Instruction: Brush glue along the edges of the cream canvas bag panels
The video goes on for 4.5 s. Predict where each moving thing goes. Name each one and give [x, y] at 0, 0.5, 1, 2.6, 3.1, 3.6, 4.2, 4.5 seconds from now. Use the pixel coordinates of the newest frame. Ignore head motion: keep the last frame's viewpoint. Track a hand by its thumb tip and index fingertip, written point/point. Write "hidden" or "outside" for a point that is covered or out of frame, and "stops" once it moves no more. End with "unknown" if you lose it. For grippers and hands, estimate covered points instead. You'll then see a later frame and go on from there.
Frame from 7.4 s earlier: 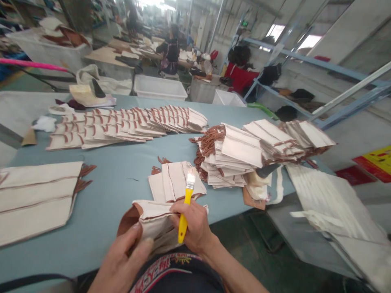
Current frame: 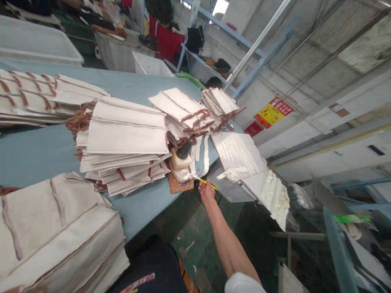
yellow-handled glue brush: hidden [197, 189] [191, 209] hidden hidden hidden hidden hidden

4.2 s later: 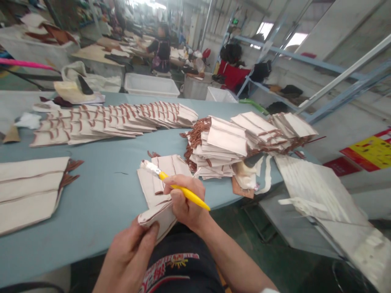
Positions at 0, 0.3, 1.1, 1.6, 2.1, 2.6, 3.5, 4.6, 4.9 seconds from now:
yellow-handled glue brush: [176, 186] [211, 194] [201, 198] [198, 191] [184, 204] [187, 188] [162, 192] [156, 179] [164, 158]
cream canvas bag panel with brown trim: [158, 218] [150, 213] [156, 203] [150, 207] [142, 216] [145, 212] [141, 227] [135, 222] [145, 208]
left hand: [159, 223]/[163, 229] [146, 236]/[153, 249] [149, 223]/[155, 237] [148, 226]/[154, 237] [139, 237]/[149, 246] [138, 217]/[142, 221] [138, 234]/[144, 216] [121, 223]/[134, 211] [136, 232]/[147, 230]
right hand: [176, 189]/[164, 186] [217, 184]/[200, 195] [205, 189]/[196, 206] [193, 183]/[187, 199] [175, 193]/[172, 211] [195, 168]/[187, 186] [165, 188]/[157, 194] [151, 178]/[144, 177] [162, 152]/[159, 156]

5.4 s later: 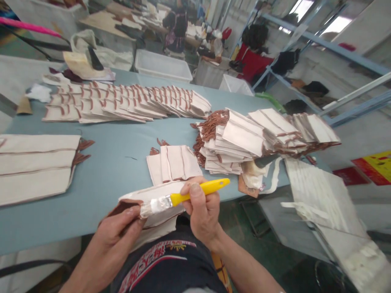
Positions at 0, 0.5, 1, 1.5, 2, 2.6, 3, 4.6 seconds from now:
yellow-handled glue brush: [185, 195] [193, 180] [189, 180] [182, 194] [182, 204] [172, 178] [189, 156] [175, 202]
cream canvas bag panel with brown trim: [150, 216] [154, 203] [152, 203] [154, 217] [154, 227] [152, 227] [168, 206] [146, 211]
left hand: [146, 215]/[150, 222] [148, 203]/[148, 212] [146, 201]/[145, 202] [144, 215]/[148, 197] [147, 219]/[151, 208] [149, 215]/[150, 204] [153, 226]/[162, 220] [143, 214]/[150, 215]
right hand: [197, 181]/[183, 197] [200, 172]/[187, 188] [201, 164]/[186, 180] [179, 199]/[167, 197] [182, 212]/[171, 209] [172, 179]/[162, 175] [188, 151]/[179, 153] [187, 182]/[175, 199]

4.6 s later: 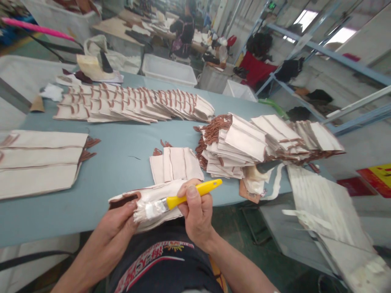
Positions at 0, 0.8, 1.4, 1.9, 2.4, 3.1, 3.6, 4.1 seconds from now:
yellow-handled glue brush: [179, 199] [194, 201] [193, 202] [185, 200] [202, 171] [201, 199] [186, 219] [191, 201]
cream canvas bag panel with brown trim: [150, 208] [162, 226] [158, 227] [157, 224] [165, 212] [149, 220] [148, 210] [152, 210]
left hand: [147, 211]/[153, 213] [156, 216]/[159, 204] [151, 219]/[154, 205] [149, 212]/[153, 200] [144, 199]/[158, 194] [143, 225]/[148, 231] [142, 223]/[148, 236] [142, 219]/[146, 233]
right hand: [191, 180]/[178, 198] [196, 200]/[183, 198] [194, 210]/[182, 207] [194, 198]/[181, 198] [197, 169]/[186, 167] [213, 186]/[195, 195] [189, 214]/[176, 221] [196, 196]/[181, 208]

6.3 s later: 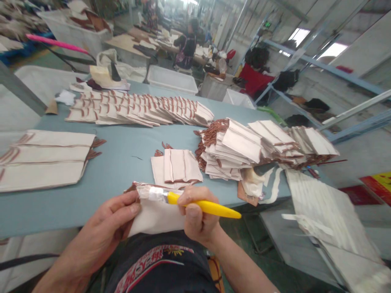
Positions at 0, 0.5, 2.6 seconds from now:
yellow-handled glue brush: [207, 191] [217, 189] [202, 193]
cream canvas bag panel with brown trim: [156, 214] [159, 201] [168, 206]
left hand: [148, 216]/[150, 202] [144, 216]/[148, 224] [166, 209]/[160, 202]

